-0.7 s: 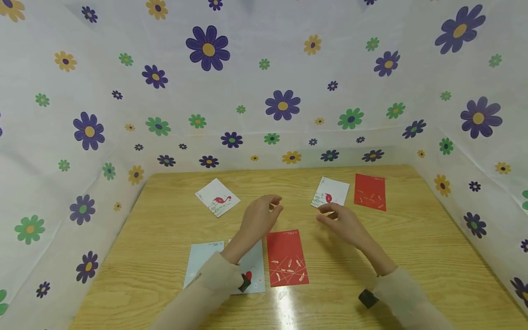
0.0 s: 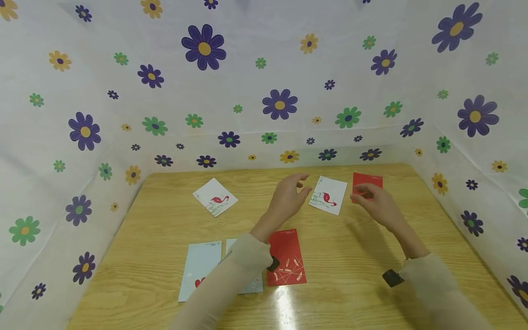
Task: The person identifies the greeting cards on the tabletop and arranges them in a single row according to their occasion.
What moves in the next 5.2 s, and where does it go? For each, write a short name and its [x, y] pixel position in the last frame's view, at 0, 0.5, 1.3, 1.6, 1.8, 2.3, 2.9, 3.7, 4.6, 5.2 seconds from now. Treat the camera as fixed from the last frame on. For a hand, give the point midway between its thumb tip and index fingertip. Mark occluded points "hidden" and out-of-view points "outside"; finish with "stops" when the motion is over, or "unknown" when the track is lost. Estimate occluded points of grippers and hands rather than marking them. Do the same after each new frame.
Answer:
red greeting card with gold pattern: [368, 189] [368, 189] [367, 190] [367, 190] [365, 191] [367, 200] [370, 202] [367, 201] [340, 218] [328, 238]
left hand: [310, 182] [333, 177] [350, 193] [350, 195] [353, 200] [357, 205] [354, 201] [351, 187] [326, 195] [310, 212]
right hand: [351, 191] [369, 180] [369, 191] [368, 193] [368, 193] [370, 204] [376, 201] [377, 192] [351, 197] [335, 212]

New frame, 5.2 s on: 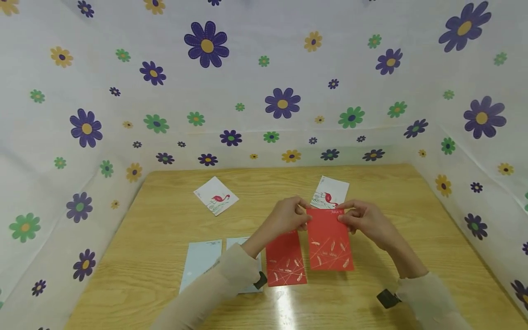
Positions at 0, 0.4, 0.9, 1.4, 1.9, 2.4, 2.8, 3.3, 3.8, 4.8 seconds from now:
red greeting card with gold pattern: [329, 239] [328, 248] [326, 251] stops
left hand: [312, 213] [310, 220] [309, 223] [308, 225] [308, 226] [306, 227] [306, 227] [305, 228] [305, 211] [317, 177]
right hand: [337, 213] [333, 220] [331, 223] [331, 225] [330, 227] [329, 228] [328, 228] [328, 228] [334, 219] [345, 185]

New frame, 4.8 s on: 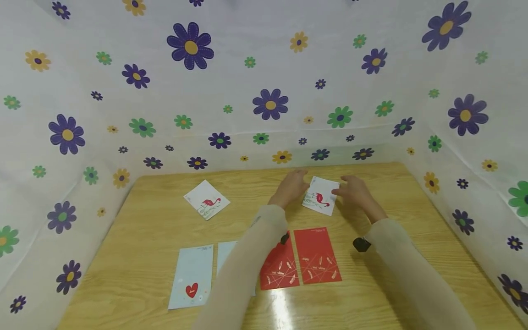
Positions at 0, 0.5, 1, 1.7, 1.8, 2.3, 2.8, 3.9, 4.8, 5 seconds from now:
white flamingo greeting card: [321, 195] [320, 195] [319, 194] [317, 186] [317, 181] [327, 175] [344, 190] [359, 238] [360, 252] [360, 252]
left hand: [308, 178] [310, 185] [311, 183] [313, 164] [313, 160] [319, 157] [329, 168] [341, 208] [340, 222] [339, 222]
right hand: [336, 184] [328, 189] [326, 185] [334, 170] [335, 167] [346, 158] [359, 167] [364, 206] [362, 222] [362, 223]

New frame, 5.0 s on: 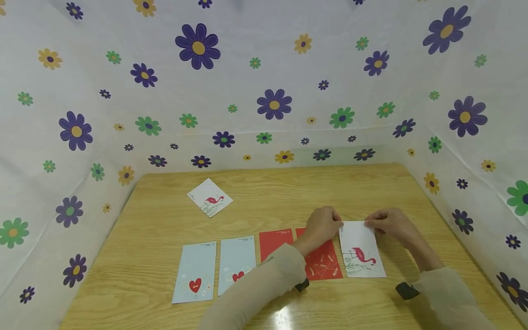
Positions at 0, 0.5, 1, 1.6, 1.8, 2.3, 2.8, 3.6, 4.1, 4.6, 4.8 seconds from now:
white flamingo greeting card: [361, 248] [360, 250] [358, 249] [357, 249] [357, 249] [348, 248] stops
left hand: [340, 221] [337, 223] [335, 224] [334, 227] [334, 226] [330, 217] [303, 200] [223, 186] [185, 184] stops
right hand: [363, 222] [361, 224] [359, 224] [359, 225] [358, 225] [359, 218] [355, 203] [300, 178] [268, 167] [246, 168] [238, 172]

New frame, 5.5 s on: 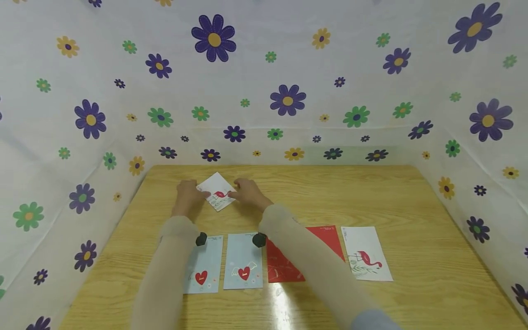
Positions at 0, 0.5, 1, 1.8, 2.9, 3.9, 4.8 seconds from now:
white flamingo greeting card: [217, 192] [217, 193] [223, 191] [235, 181] [270, 204] [305, 222] [349, 240]
left hand: [205, 187] [209, 189] [213, 178] [225, 164] [255, 178] [290, 193] [327, 209]
right hand: [234, 188] [235, 195] [237, 191] [250, 168] [282, 178] [317, 194] [353, 209]

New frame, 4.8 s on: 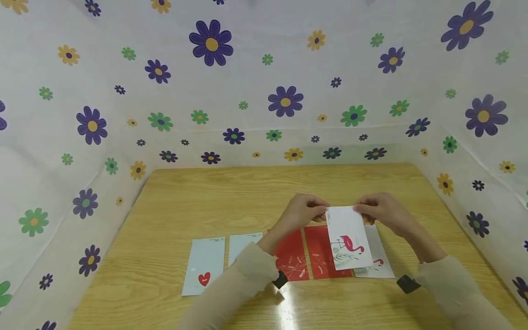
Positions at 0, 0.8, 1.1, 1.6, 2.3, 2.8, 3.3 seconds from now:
white flamingo greeting card: [348, 237] [375, 245] [390, 246] [404, 248] [411, 249] [411, 250] hidden
left hand: [327, 208] [351, 215] [362, 215] [376, 219] [383, 224] [384, 228] unknown
right hand: [352, 207] [378, 215] [389, 217] [405, 217] [413, 219] [412, 224] unknown

